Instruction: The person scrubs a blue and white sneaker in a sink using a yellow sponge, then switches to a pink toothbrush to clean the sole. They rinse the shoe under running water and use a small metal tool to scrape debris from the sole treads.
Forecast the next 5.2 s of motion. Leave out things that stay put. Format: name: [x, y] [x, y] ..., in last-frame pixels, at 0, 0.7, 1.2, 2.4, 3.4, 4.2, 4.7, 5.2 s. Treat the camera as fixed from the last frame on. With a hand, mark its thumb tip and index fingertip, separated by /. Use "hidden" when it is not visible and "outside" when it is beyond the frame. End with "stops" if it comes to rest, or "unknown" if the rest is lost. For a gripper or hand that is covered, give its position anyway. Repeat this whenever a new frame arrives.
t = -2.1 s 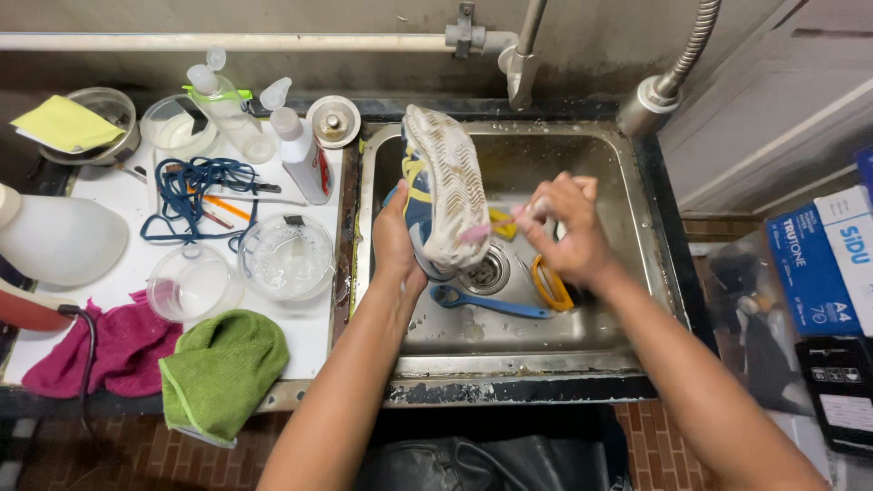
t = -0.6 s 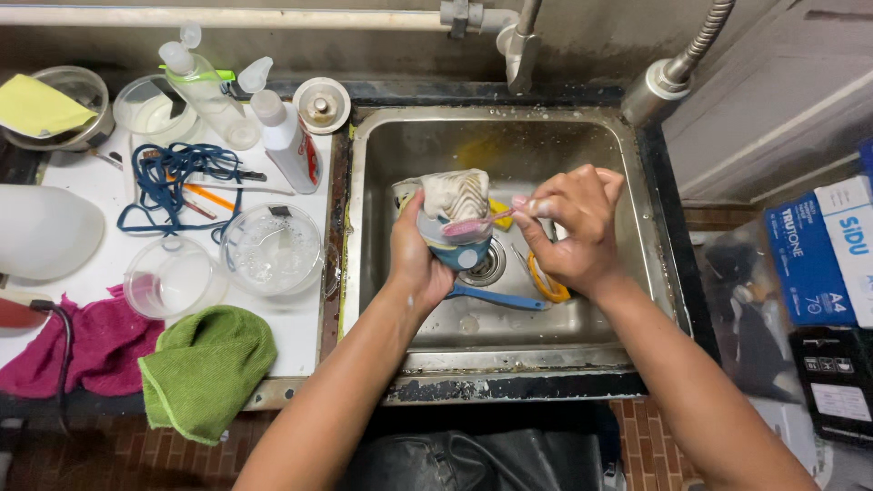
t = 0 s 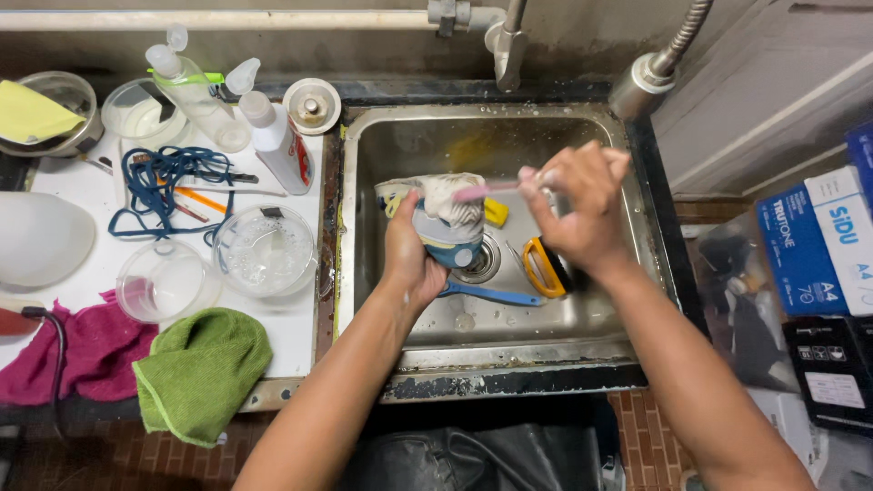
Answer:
blue sneaker with tan sole: [442, 215] [449, 215] [455, 194] [417, 199] [423, 178] [432, 173] [430, 189] [406, 194]
pink toothbrush: [507, 185] [501, 201] [523, 200] [506, 220] [630, 182] [648, 155] [528, 133] [538, 143]
flexible faucet spray head: [641, 87] [641, 87] [641, 87] [641, 87] [641, 87] [620, 103] [605, 111] [605, 107]
left hand: [415, 199]/[448, 195] [426, 196]/[464, 190] [436, 183]/[474, 187] [399, 173]/[423, 181] [427, 166]/[436, 169] [455, 203]/[437, 179] [456, 184]/[441, 192] [368, 149]/[380, 147]
right hand: [520, 190]/[542, 206] [512, 206]/[533, 217] [534, 205]/[550, 219] [520, 223]/[539, 227] [640, 168]/[626, 187] [657, 159]/[658, 107] [524, 160]/[507, 156] [551, 145]/[534, 153]

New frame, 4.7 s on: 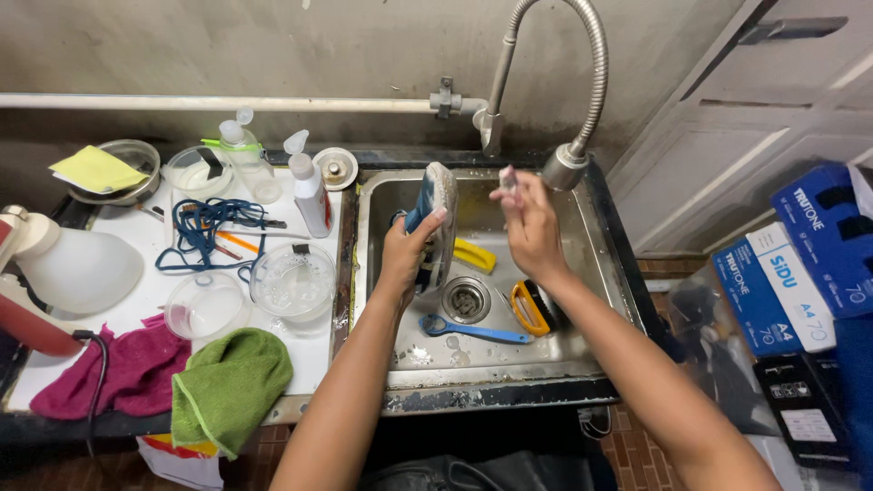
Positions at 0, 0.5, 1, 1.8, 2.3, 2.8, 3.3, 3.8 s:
blue sneaker with tan sole: [435, 225] [417, 228] [427, 231] [417, 226] [439, 228] [479, 246] [483, 241] [483, 232]
pink toothbrush: [509, 184] [517, 190] [503, 214] [506, 248] [512, 248] [549, 225] [547, 230] [555, 225]
flexible faucet spray head: [565, 168] [564, 164] [536, 179] stops
left hand: [456, 220]/[443, 228] [392, 191]/[395, 194] [400, 186]/[399, 200] [385, 186]/[380, 201] [438, 192]/[420, 203] [461, 231]/[457, 231] [458, 245]/[466, 238] [472, 244]/[472, 243]
right hand: [507, 203]/[494, 202] [526, 191]/[515, 198] [510, 212]/[499, 216] [507, 237]/[497, 265] [515, 226]/[512, 256] [583, 193]/[548, 218] [565, 193]/[544, 216] [559, 203]/[563, 203]

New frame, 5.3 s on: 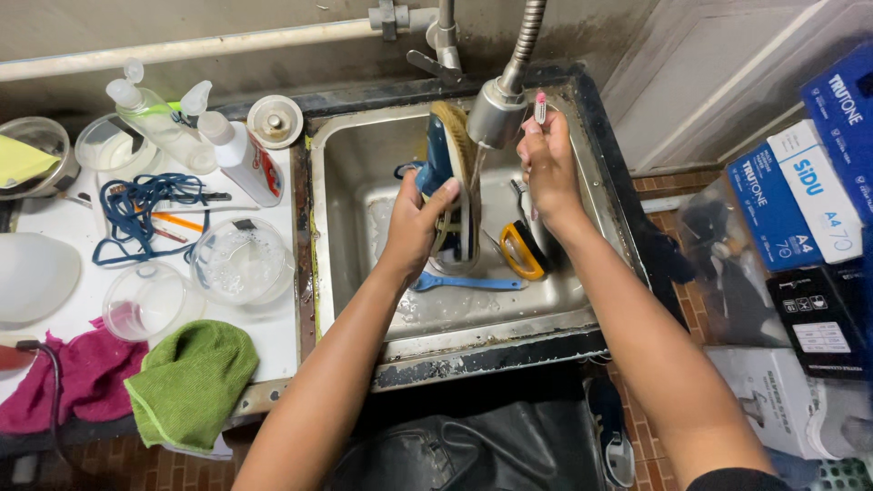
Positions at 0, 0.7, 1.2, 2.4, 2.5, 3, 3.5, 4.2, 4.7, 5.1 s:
blue sneaker with tan sole: [453, 181] [408, 173] [388, 173] [397, 183] [400, 184] [385, 189] [384, 218] [393, 194] [422, 205] [435, 209]
pink toothbrush: [537, 150] [492, 190] [478, 185] [522, 173] [526, 170] [493, 203] stops
black toothbrush: [520, 199] [520, 199] [520, 199] [520, 199] [520, 199] [522, 192] [481, 155] [267, 199] [456, 157] [475, 145]
flexible faucet spray head: [496, 113] [496, 113] [496, 113] [529, 109] [557, 109] [546, 108] stops
left hand: [455, 192]/[447, 183] [377, 171]/[376, 145] [351, 175]/[356, 139] [362, 160]/[383, 155] [364, 161]/[384, 158] [362, 157]/[375, 172] [374, 178]/[381, 193] [390, 192]/[389, 179] [374, 156]/[414, 162] [394, 163]/[431, 166]
right hand: [538, 131]/[529, 133] [491, 163]/[478, 193] [492, 159]/[473, 199] [607, 65]/[535, 69] [594, 84]/[541, 85] [530, 215]/[538, 212] [494, 180]/[505, 171] [300, 205]/[271, 200] [452, 142]/[462, 181] [474, 138]/[485, 172]

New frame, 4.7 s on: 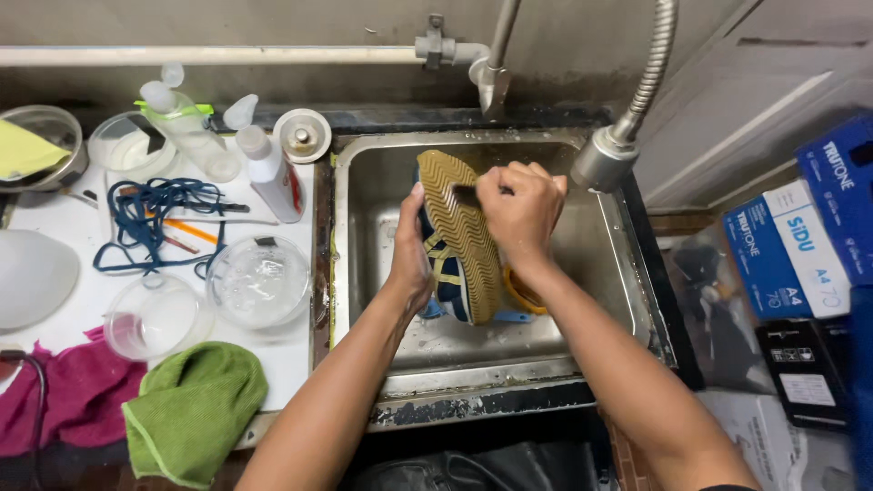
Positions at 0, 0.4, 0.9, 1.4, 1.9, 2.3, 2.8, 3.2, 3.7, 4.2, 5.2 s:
blue sneaker with tan sole: [457, 237] [471, 243] [476, 249] [474, 248] [468, 251] [471, 247] [460, 250] [453, 245] [448, 238] [463, 242] [432, 229]
black toothbrush: [494, 192] [520, 183] [519, 179] [520, 177] [518, 187] [520, 179] [507, 200] [496, 205] [507, 192] [517, 187] [508, 202]
left hand: [419, 186]/[449, 192] [440, 195]/[468, 198] [455, 202]/[486, 212] [463, 215]/[491, 221] [464, 229]/[469, 254] [440, 204]/[485, 213] [423, 196]/[465, 199] [403, 190]/[459, 192] [418, 197]/[443, 197] [431, 203]/[471, 212] [400, 187]/[429, 188]
right hand: [493, 177]/[498, 217] [515, 176]/[522, 210] [518, 171]/[529, 208] [522, 164]/[533, 200] [514, 179]/[531, 212] [517, 175]/[519, 210] [499, 187]/[507, 222] [483, 193]/[492, 229] [499, 182]/[508, 219] [511, 174]/[519, 209] [490, 194]/[503, 227]

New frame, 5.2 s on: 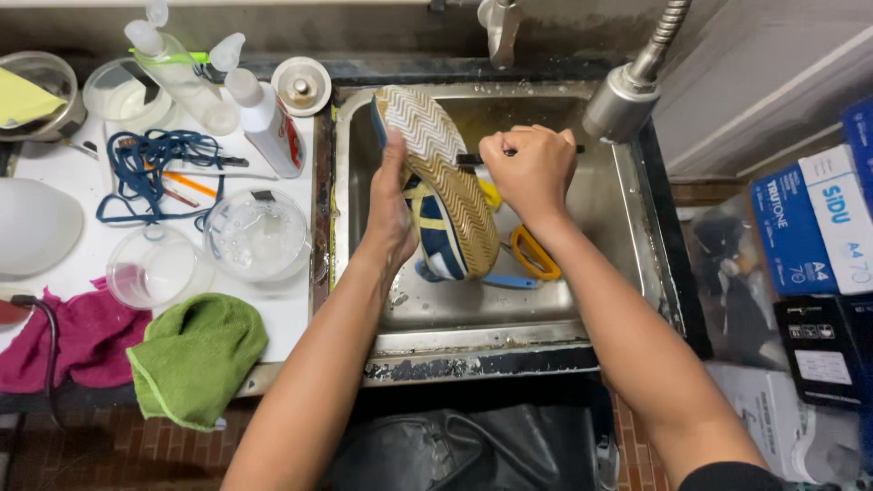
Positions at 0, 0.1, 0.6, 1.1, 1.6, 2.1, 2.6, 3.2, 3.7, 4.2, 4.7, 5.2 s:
blue sneaker with tan sole: [435, 183] [429, 185] [423, 186] [429, 189] [424, 190] [418, 188] [422, 175] [416, 173] [414, 164] [416, 171] [414, 174] [407, 168]
black toothbrush: [516, 154] [498, 176] [505, 197] [533, 224] [549, 227] [556, 226] [528, 221] [511, 209] [554, 213] [540, 230] [537, 237] [561, 225]
small metal tweezers: hidden hidden hidden hidden hidden hidden hidden hidden [486, 195] [506, 200] [502, 212] [520, 188]
left hand: [400, 135]/[433, 139] [415, 150]/[422, 156] [399, 150]/[415, 158] [398, 153]/[416, 159] [387, 154]/[406, 155] [382, 150]/[402, 154] [375, 142]/[406, 135] [382, 136]/[410, 134] [387, 134]/[399, 141] [388, 135]/[402, 141] [394, 138]/[408, 146] [374, 132]/[389, 139]
right hand: [498, 147]/[511, 183] [477, 169]/[494, 206] [484, 196]/[501, 225] [510, 216]/[519, 252] [538, 217]/[542, 254] [544, 216]/[548, 252] [515, 244]/[522, 226] [504, 225]/[504, 214] [504, 195]/[505, 190] [489, 205]/[485, 219] [498, 219]/[486, 228] [502, 213]/[503, 217]

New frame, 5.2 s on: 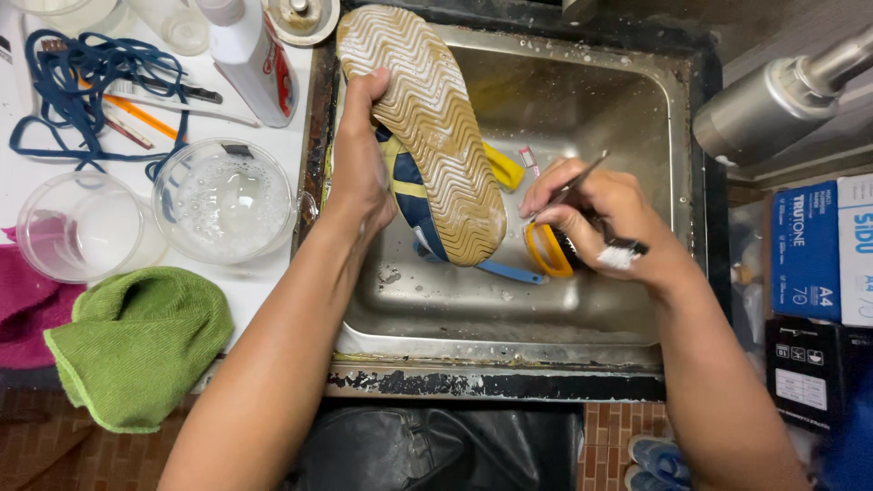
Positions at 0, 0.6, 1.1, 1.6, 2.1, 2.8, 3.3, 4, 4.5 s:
blue sneaker with tan sole: [421, 135] [425, 131] [423, 135] [418, 135] [417, 139] [407, 137] [398, 127] [411, 139] [412, 138]
black toothbrush: [611, 243] [572, 149] [555, 139] [587, 142] [533, 183] [536, 171] [580, 168] [519, 227] [539, 185]
small metal tweezers: [566, 187] [592, 117] [549, 127] [583, 134] [528, 184] [529, 177] [546, 173] [497, 226] [533, 187]
left hand: [384, 79]/[402, 91] [388, 78]/[406, 85] [386, 80]/[409, 85] [379, 74]/[399, 84] [383, 79]/[396, 88] [367, 82]/[387, 93] [357, 79]/[380, 95] [385, 94]/[394, 111] [377, 85]/[390, 106]
right hand: [537, 215]/[536, 219] [566, 161]/[579, 160] [529, 147]/[525, 154] [562, 154]/[562, 154] [506, 205]/[503, 211] [503, 196]/[506, 201] [524, 194]/[521, 198] [475, 236]/[473, 252] [508, 198]/[507, 227]

